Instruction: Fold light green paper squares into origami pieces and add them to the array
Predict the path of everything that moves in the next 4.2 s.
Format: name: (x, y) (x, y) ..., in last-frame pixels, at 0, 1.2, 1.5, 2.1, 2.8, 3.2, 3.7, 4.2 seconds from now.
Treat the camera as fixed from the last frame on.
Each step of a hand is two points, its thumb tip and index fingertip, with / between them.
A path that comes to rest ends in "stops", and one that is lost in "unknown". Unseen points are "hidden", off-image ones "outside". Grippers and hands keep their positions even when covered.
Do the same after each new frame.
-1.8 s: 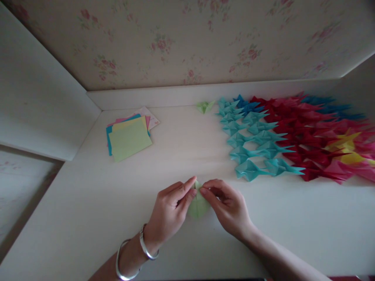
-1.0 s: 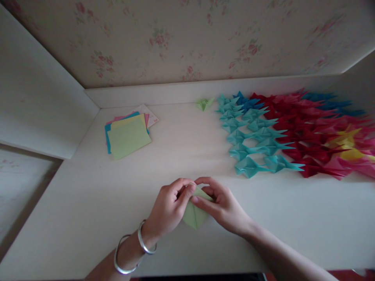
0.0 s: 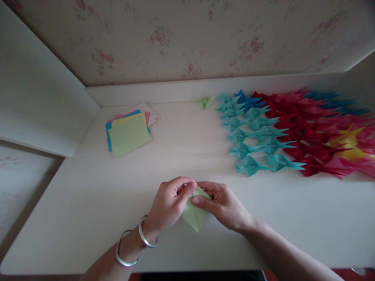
light green origami piece: (195, 208) (185, 200) (193, 197) (196, 191) (203, 206) (202, 204) (200, 198) (197, 194)
left hand: (196, 184)/(198, 189) (187, 175)/(189, 177) (189, 177)/(193, 172) (197, 192)/(198, 195) (190, 206)/(198, 195) (188, 207)/(195, 199) (195, 191)/(199, 183) (195, 187)/(199, 184)
right hand: (192, 198)/(185, 194) (207, 205)/(190, 187) (203, 195)/(191, 191) (202, 191)/(199, 197) (217, 196)/(214, 196) (220, 191)/(215, 193) (210, 188)/(206, 187) (202, 188)/(199, 183)

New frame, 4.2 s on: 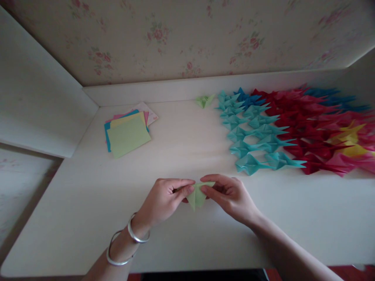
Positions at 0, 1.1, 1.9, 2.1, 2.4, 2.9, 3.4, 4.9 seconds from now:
light green origami piece: (197, 194) (194, 184) (198, 178) (198, 179) (199, 176) (197, 177) (200, 179) (202, 185)
left hand: (195, 187)/(199, 184) (201, 194)/(189, 171) (192, 183)/(195, 183) (193, 184)/(197, 181) (191, 183)/(198, 180) (190, 182)/(194, 179) (190, 182)/(191, 171) (203, 198)/(209, 201)
right hand: (202, 187)/(199, 183) (201, 186)/(202, 182) (202, 185)/(209, 187) (203, 185)/(208, 186) (205, 182)/(209, 181) (203, 186)/(205, 182) (205, 183)/(206, 167) (211, 185)/(205, 197)

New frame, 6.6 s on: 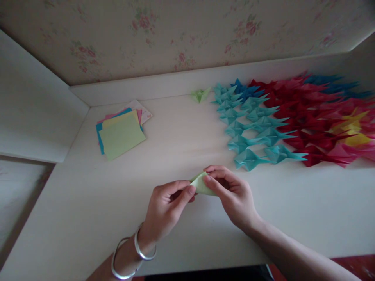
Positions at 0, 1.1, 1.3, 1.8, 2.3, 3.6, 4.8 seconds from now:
light green origami piece: (202, 185) (199, 193) (197, 191) (191, 189) (184, 181) (183, 180) (189, 192)
left hand: (193, 189)/(197, 191) (199, 191)/(200, 184) (199, 194)/(200, 186) (201, 194)/(202, 194) (191, 181)/(193, 183) (187, 182)/(190, 182) (186, 183)/(189, 186)
right hand: (207, 178)/(207, 181) (199, 184)/(194, 182) (198, 183)/(194, 179) (197, 186)/(196, 180) (198, 188)/(196, 185) (200, 190)/(198, 185) (195, 187)/(192, 190)

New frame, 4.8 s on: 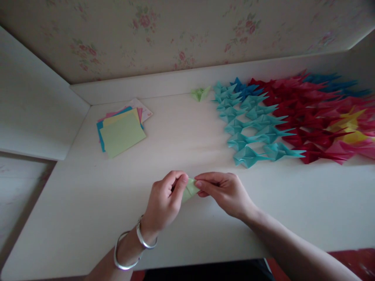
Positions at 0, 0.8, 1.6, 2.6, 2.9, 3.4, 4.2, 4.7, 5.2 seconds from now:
light green origami piece: (189, 188) (189, 188) (192, 193) (190, 190) (190, 190) (190, 186) (197, 177) (200, 187) (198, 191)
left hand: (186, 179)/(189, 182) (183, 177)/(182, 187) (189, 180)/(190, 189) (185, 180)/(186, 188) (184, 178)/(186, 185) (182, 177)/(183, 182) (200, 186)/(206, 174) (192, 195)/(205, 173) (192, 178)/(191, 180)
right hand: (195, 183)/(192, 186) (191, 186)/(191, 187) (205, 168)/(200, 189) (190, 187)/(191, 201) (187, 192)/(188, 202) (180, 211)/(184, 211) (198, 181)/(195, 182) (204, 192)/(195, 181) (204, 188)/(190, 185)

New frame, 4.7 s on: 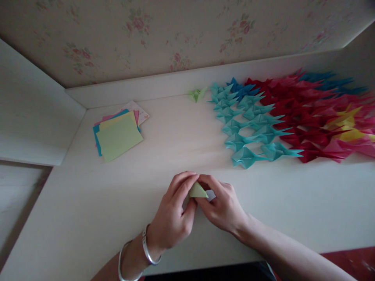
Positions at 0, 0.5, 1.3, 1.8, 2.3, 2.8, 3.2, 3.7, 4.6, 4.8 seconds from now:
light green origami piece: (198, 190) (196, 194) (192, 194) (190, 195) (196, 182) (193, 188) stops
left hand: (190, 198)/(202, 176) (189, 181)/(189, 183) (189, 183)/(188, 176) (187, 179)/(188, 174) (195, 194)/(197, 178) (184, 190)/(193, 181) (189, 190)/(187, 183) (183, 192)/(187, 191) (182, 191)/(185, 174) (184, 188)/(190, 176)
right hand: (202, 195)/(193, 184) (201, 191)/(187, 188) (204, 188)/(187, 189) (194, 188)/(190, 183) (202, 176)/(200, 174) (200, 189)/(195, 186) (204, 184)/(204, 185) (203, 190)/(201, 190) (202, 187)/(203, 188) (201, 183)/(202, 184)

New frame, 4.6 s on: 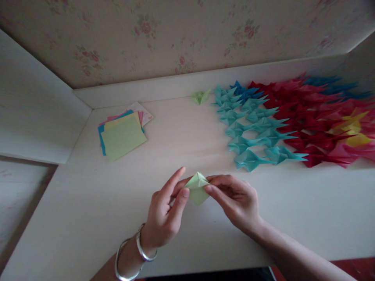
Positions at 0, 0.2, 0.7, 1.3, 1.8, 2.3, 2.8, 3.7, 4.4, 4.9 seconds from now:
light green origami piece: (198, 188) (199, 187) (196, 191) (185, 196) (197, 187) (198, 197) (200, 203) (200, 192) (201, 194) (198, 190)
left hand: (186, 192)/(189, 175) (187, 189)/(194, 177) (192, 187)/(198, 180) (184, 179)/(185, 176) (194, 192)/(194, 200) (191, 192)/(199, 185) (188, 200)/(193, 195) (191, 189)/(196, 182) (197, 190)/(202, 190) (194, 186)/(197, 187)
right hand: (206, 188)/(207, 189) (205, 184)/(206, 185) (201, 188)/(202, 187) (197, 208)/(190, 194) (203, 187)/(201, 192) (206, 190)/(196, 186) (211, 193)/(206, 192) (206, 189)/(197, 186) (201, 190)/(209, 199) (203, 186)/(204, 194)

